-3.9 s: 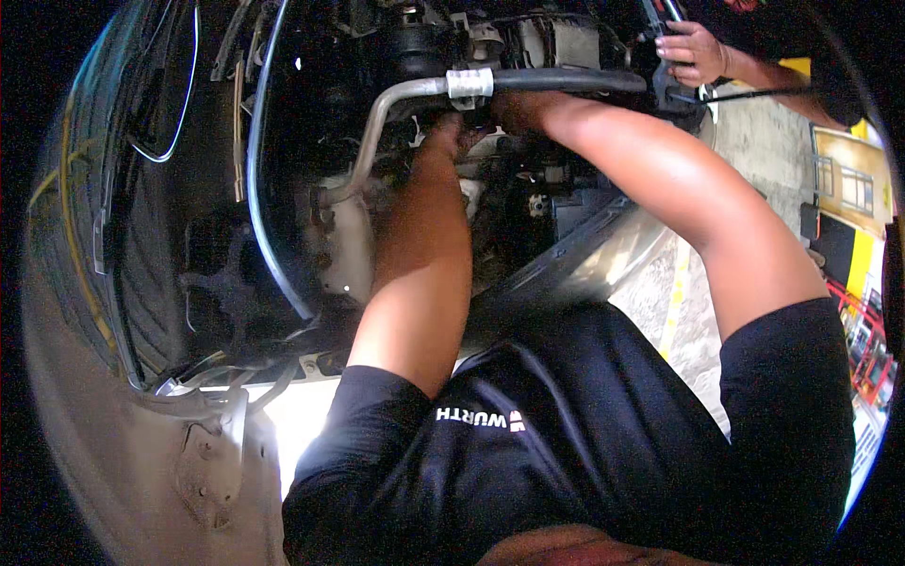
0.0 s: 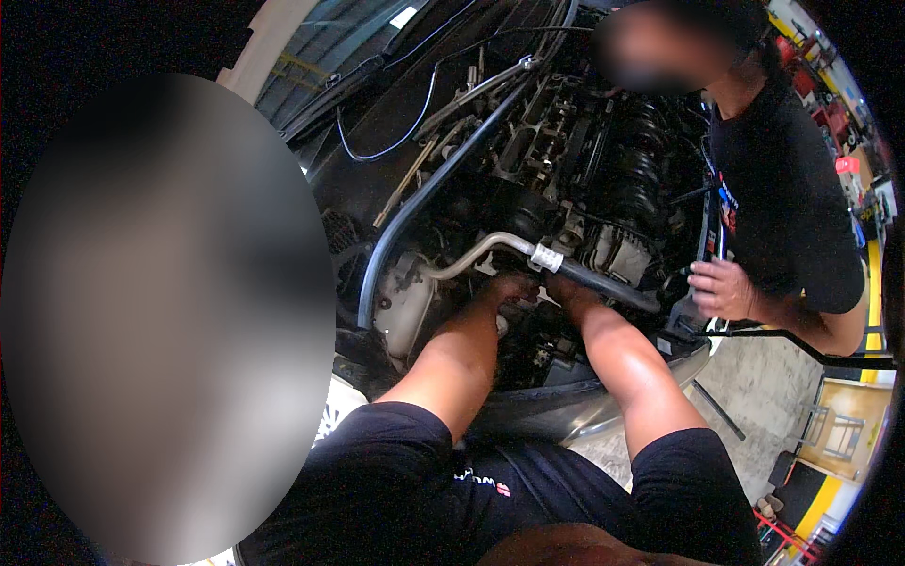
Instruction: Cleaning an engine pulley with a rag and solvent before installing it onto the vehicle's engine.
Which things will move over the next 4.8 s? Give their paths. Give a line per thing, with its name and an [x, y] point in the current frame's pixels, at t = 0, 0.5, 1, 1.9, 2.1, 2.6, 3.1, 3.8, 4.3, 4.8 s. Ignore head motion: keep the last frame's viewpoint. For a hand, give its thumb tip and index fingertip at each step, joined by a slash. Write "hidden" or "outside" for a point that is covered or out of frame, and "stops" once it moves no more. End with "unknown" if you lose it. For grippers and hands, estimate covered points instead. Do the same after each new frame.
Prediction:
left hand: [541, 285]/[540, 289] [535, 285]/[533, 285] outside [456, 216]/[466, 184] [453, 123]/[460, 111] [440, 124]/[444, 117] [439, 127]/[444, 110] [561, 408]/[564, 413] [540, 299]/[538, 304] [534, 290]/[534, 294]

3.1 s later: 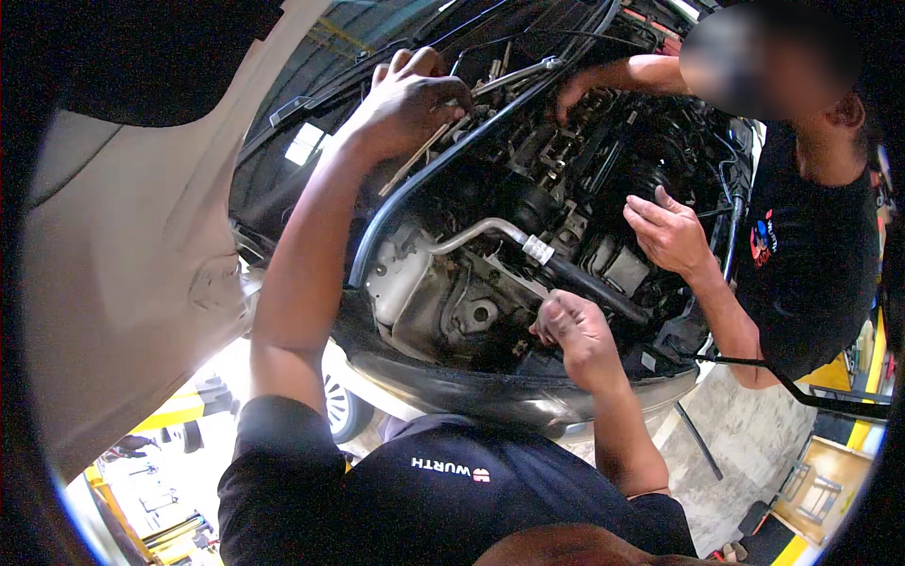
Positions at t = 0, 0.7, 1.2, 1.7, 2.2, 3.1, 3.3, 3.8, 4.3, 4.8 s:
left hand: [454, 112]/[461, 97] [527, 397]/[531, 405] [531, 292]/[530, 297] [534, 288]/[535, 292] [536, 284]/[539, 284] [534, 284]/[534, 286] [536, 284]/[536, 287] [541, 286]/[540, 289] stops
right hand: [546, 304]/[542, 328] [534, 418]/[539, 403] [622, 365]/[628, 354] [640, 353]/[643, 346] [631, 341]/[634, 335] stops

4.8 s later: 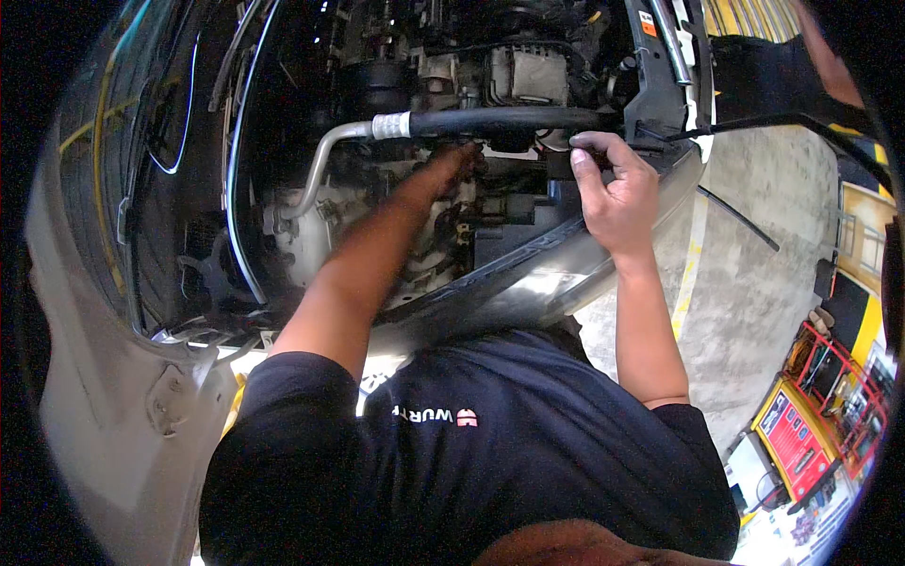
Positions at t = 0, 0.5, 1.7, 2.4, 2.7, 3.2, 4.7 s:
left hand: [480, 144]/[480, 155] [473, 144]/[468, 149] [476, 144]/[481, 153] [480, 144]/[487, 148] [478, 150]/[492, 152] [482, 147]/[485, 146] [486, 136]/[485, 136]
right hand: [582, 152]/[582, 141] [581, 153]/[579, 142] outside [456, 2]/outside outside [257, 10]/[244, 7] [251, 63]/[257, 52]

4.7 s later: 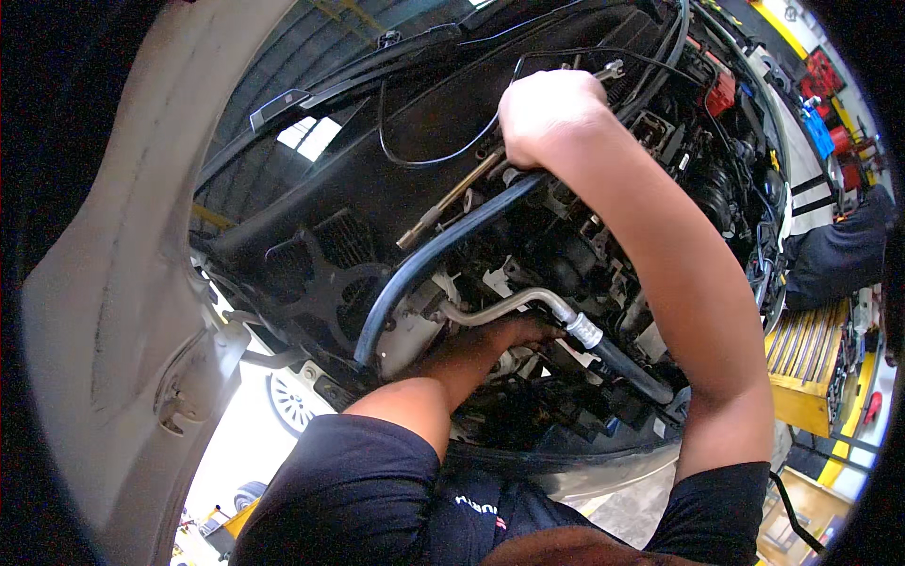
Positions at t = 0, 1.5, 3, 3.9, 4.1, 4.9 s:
left hand: [560, 315]/[556, 312] [562, 320]/[556, 317] [532, 321]/[528, 329] [530, 298]/[528, 301] [532, 288]/[532, 292] [533, 304]/[529, 304]
right hand: [534, 145]/[537, 135] [551, 145]/[561, 133] [670, 409]/[663, 405] [665, 439]/[658, 435] [661, 438]/[654, 435] [654, 436]/[650, 433]

